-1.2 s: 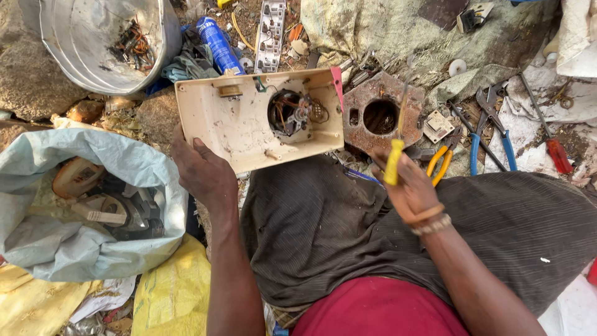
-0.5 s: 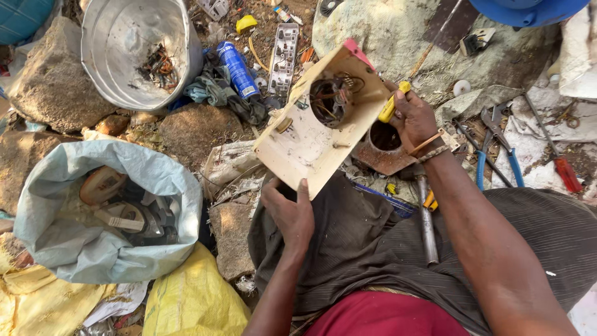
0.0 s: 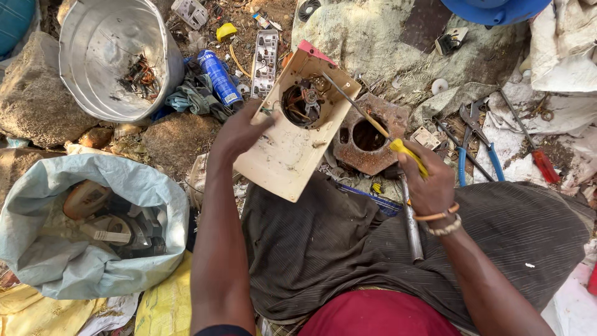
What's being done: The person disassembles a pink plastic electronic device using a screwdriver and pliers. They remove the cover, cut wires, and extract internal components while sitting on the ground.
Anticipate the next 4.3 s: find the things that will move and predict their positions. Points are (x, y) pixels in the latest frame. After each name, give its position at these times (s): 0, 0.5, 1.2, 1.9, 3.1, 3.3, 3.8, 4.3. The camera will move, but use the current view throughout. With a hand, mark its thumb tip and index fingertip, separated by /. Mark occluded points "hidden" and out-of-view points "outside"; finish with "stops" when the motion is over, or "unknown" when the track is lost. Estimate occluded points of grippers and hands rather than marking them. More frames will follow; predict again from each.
cream and pink plastic device housing with motor: (297, 123) (318, 146) (326, 172) (318, 137) (322, 143) stops
yellow-handled screwdriver: (382, 132) (381, 153) (435, 161) (441, 178) (349, 130) (349, 129) (341, 130) (337, 131)
left hand: (277, 117)/(260, 102) (299, 160)/(283, 132) (298, 191)/(286, 161) (287, 155)/(277, 126) (298, 171)/(287, 139) (298, 170)/(287, 141) (297, 171)/(285, 143) (296, 173)/(282, 146)
right hand: (402, 154)/(407, 144) (399, 166)/(405, 159) (439, 187)/(433, 181) (448, 195)/(455, 185) (358, 140)/(359, 132) (358, 138)/(359, 129) (351, 145)/(351, 132) (360, 157)/(345, 138)

